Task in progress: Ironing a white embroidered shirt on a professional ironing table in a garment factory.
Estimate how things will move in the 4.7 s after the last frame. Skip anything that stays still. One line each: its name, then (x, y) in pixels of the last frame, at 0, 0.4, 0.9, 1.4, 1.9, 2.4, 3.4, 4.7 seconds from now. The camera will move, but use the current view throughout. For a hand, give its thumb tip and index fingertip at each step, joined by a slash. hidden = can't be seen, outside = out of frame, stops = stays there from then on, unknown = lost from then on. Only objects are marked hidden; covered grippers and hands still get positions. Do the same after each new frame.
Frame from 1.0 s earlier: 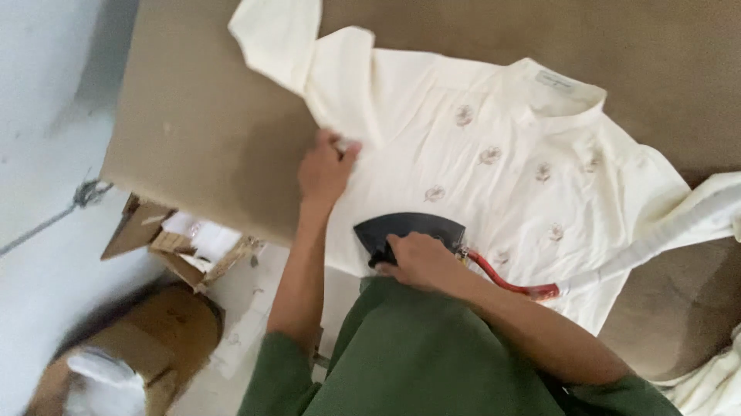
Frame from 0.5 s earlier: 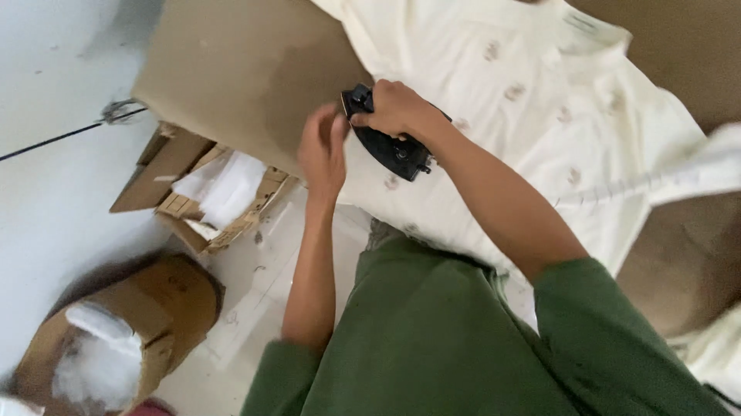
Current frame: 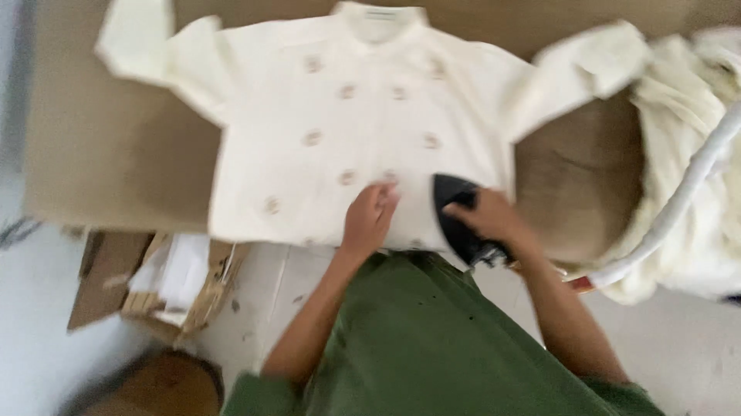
black steam iron: (467, 220) (480, 228) (565, 175) (439, 89) (523, 195) (583, 119) stops
white embroidered shirt: (368, 144) (348, 150) (368, 152) (373, 139) (400, 135) (376, 138) (367, 35) (402, 5)
left hand: (398, 193)/(394, 184) (522, 94)/(518, 96) (452, 43)/(437, 25) (457, 24)/(437, 23) (419, 25)/(411, 25) (279, 27)/(250, 12) (360, 7)/outside (521, 156)/(519, 122)
right hand: (441, 207)/(462, 213) (462, 214)/(478, 216) (557, 151)/(573, 158) (412, 77)/(436, 76) (514, 175)/(532, 186) (486, 44)/(512, 13) (569, 44)/(573, 38) (526, 172)/(535, 161)

